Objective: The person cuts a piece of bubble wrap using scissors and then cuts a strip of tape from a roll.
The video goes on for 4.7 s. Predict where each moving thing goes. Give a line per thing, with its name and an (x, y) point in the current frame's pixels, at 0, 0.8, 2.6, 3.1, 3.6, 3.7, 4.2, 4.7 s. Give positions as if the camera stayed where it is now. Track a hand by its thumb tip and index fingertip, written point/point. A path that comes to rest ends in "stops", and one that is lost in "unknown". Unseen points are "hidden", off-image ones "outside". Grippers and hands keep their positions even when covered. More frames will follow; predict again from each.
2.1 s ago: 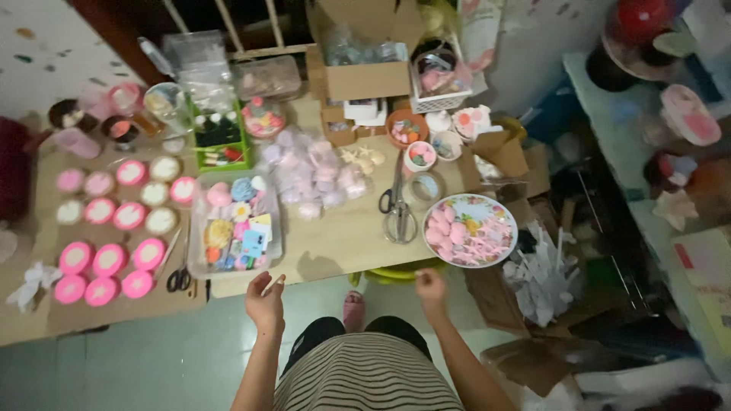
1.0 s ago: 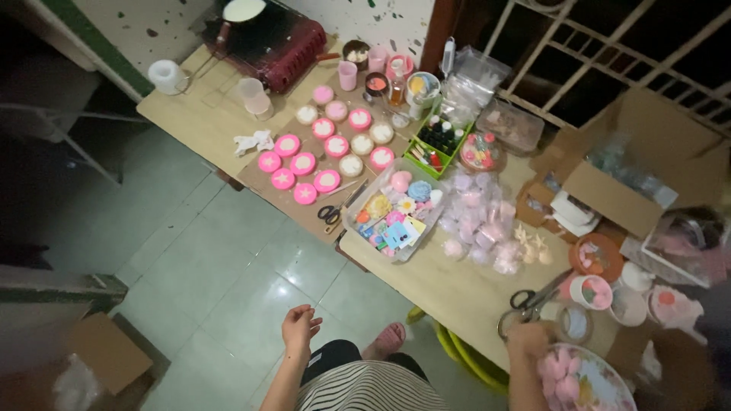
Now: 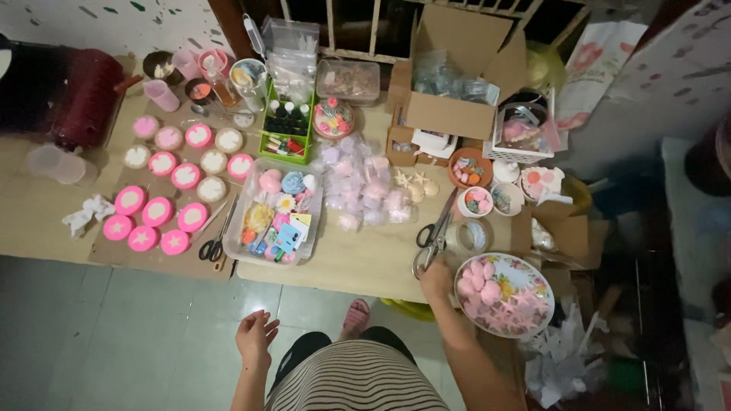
large silver scissors: (433, 248) (415, 394) hidden hidden outside outside outside outside
left hand: (264, 314)/(263, 312) (273, 333)/(273, 329) outside outside outside outside outside outside
right hand: (417, 264)/(431, 265) (404, 403)/(409, 402) unknown

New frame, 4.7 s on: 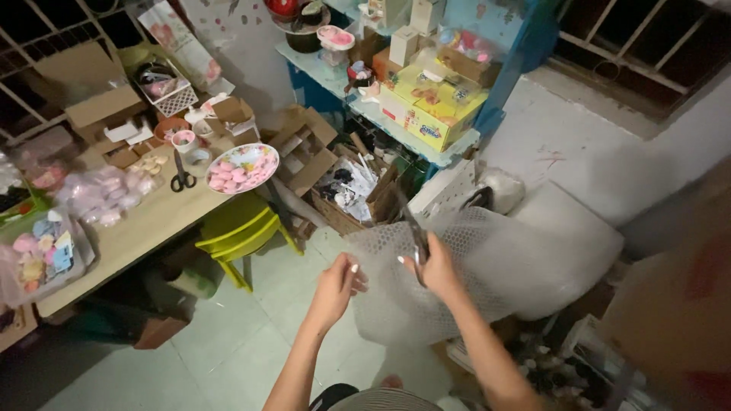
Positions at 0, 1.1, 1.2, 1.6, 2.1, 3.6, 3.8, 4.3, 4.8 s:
large silver scissors: (417, 236) (396, 190) (414, 256) (426, 387) (408, 371) (403, 372) (401, 367) (399, 363) (407, 386)
sheet of bubble wrap: (397, 274) (399, 262) (390, 266) (394, 293) (386, 300) (382, 304) (380, 308) (378, 309) (366, 297)
left hand: (354, 265)/(355, 268) (379, 326)/(378, 275) (376, 325)/(374, 271) (371, 326)/(370, 267) (366, 327)/(363, 267) (360, 335)/(359, 273) (363, 340)/(360, 276) (360, 339)/(358, 279) (367, 304)/(342, 268)
right hand: (402, 257)/(418, 233) (394, 222)/(410, 216) (405, 272)/(419, 268) (436, 398)/outside (416, 386)/(405, 401) (411, 382)/outside (408, 376)/(404, 404) (405, 378)/(410, 408) (411, 401)/outside

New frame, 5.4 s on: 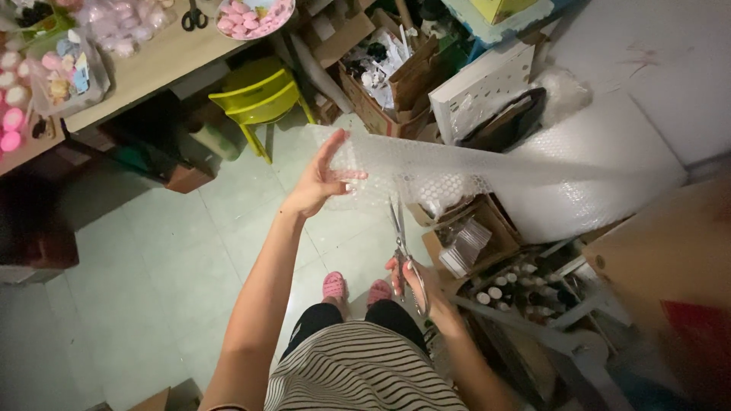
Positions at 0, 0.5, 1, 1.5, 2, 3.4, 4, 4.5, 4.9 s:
large silver scissors: (403, 251) (399, 240) (395, 243) (394, 246) (393, 244) (394, 241) (408, 264) (428, 263) (425, 243)
left hand: (344, 193)/(342, 130) (338, 194)/(337, 132) (354, 190)/(336, 129) (350, 195)/(333, 134) (348, 196)/(330, 134) (342, 200)/(329, 137) (340, 193)/(327, 129) stops
right hand: (407, 260)/(388, 268) (404, 250)/(392, 269) (394, 256)/(392, 275) (401, 259)/(387, 280) (401, 252)/(386, 277) (397, 250)/(393, 278) (408, 273)/(397, 286) (440, 269)/(420, 292) (433, 249)/(422, 276)

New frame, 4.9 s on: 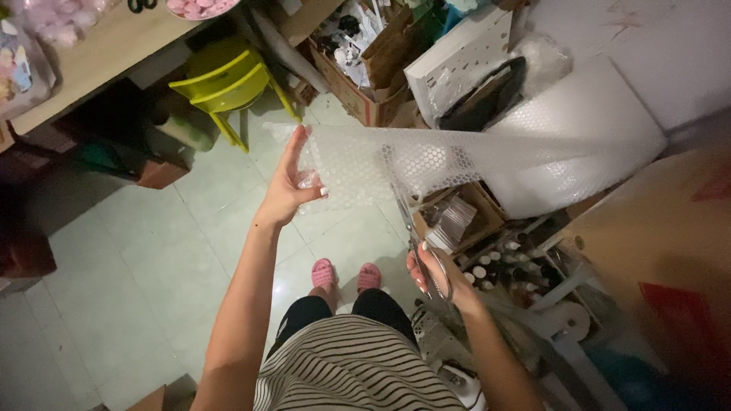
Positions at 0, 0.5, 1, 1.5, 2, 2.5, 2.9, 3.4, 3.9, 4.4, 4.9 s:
large silver scissors: (413, 236) (409, 232) (408, 237) (403, 245) (402, 243) (396, 235) (397, 233) (399, 241) (402, 245) (414, 263) (409, 265)
sheet of bubble wrap: (345, 168) (344, 168) (342, 170) (343, 178) (344, 188) (341, 192) (339, 194) (341, 205) (341, 223) (338, 213) (331, 208)
left hand: (318, 194)/(301, 125) (317, 195)/(300, 125) (319, 195)/(300, 131) (324, 203)/(297, 143) (325, 209)/(300, 149) (324, 216)/(300, 155) (325, 222)/(299, 161) (325, 234)/(304, 174) (311, 241)/(303, 200) (312, 233)/(299, 178) (302, 237)/(290, 173)
right hand: (422, 242)/(413, 269) (416, 239)/(411, 267) (409, 251)/(413, 276) (413, 250)/(403, 278) (409, 249)/(404, 277) (405, 241)/(393, 270) (404, 238)/(399, 268) (406, 243)/(396, 279) (402, 253)/(405, 277) (416, 273)/(415, 295) (419, 275)/(409, 299)

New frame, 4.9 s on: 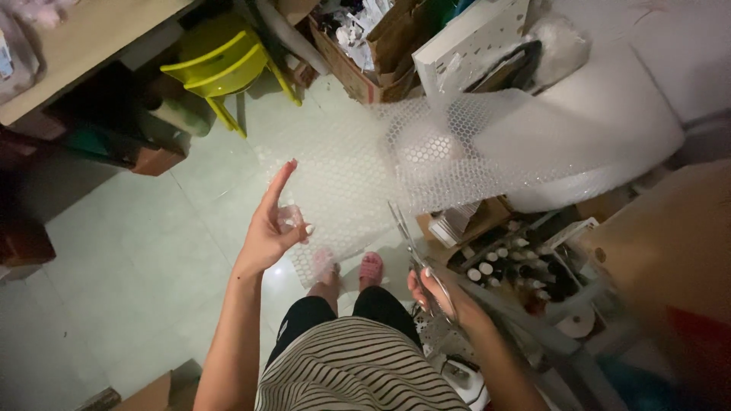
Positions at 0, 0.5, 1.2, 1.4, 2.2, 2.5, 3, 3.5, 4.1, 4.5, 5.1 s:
large silver scissors: (413, 256) (409, 253) (401, 239) (400, 239) (399, 241) (398, 238) (401, 249) (401, 259) (391, 242) (384, 229) (358, 178)
sheet of bubble wrap: (333, 200) (334, 207) (334, 215) (332, 213) (332, 217) (332, 215) (343, 224) (334, 217) (327, 219) (326, 218) (303, 207)
left hand: (304, 230)/(289, 163) (303, 230)/(289, 165) (302, 240)/(290, 175) (303, 242)/(288, 176) (302, 246)/(291, 180) (300, 246)/(289, 182) (306, 233)/(303, 209) (300, 250)/(289, 185) (294, 256)/(286, 192) (292, 260)/(285, 196) (275, 240)/(271, 177)
right hand: (424, 266)/(413, 290) (418, 264)/(410, 289) (411, 247)/(399, 275) (408, 249)/(402, 277) (410, 244)/(400, 276) (404, 244)/(402, 272) (405, 260)/(410, 283) (412, 264)/(403, 291) (407, 246)/(396, 279) (400, 233)/(390, 264) (375, 177)/(368, 212)

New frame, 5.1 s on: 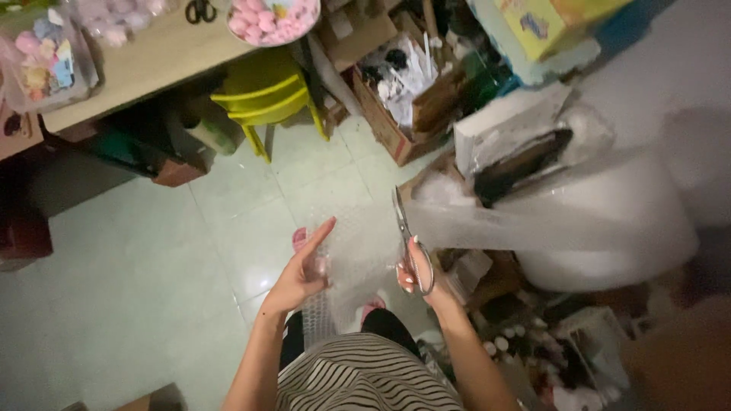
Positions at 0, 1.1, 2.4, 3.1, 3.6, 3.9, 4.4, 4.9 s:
large silver scissors: (407, 236) (244, 67) outside stops
sheet of bubble wrap: (352, 257) (67, 83) outside outside outside outside outside outside
left hand: (318, 286)/(326, 222) (41, 91)/outside outside outside outside outside outside outside
right hand: (418, 234)/(404, 266) (249, 91)/(262, 100) outside outside outside outside outside outside

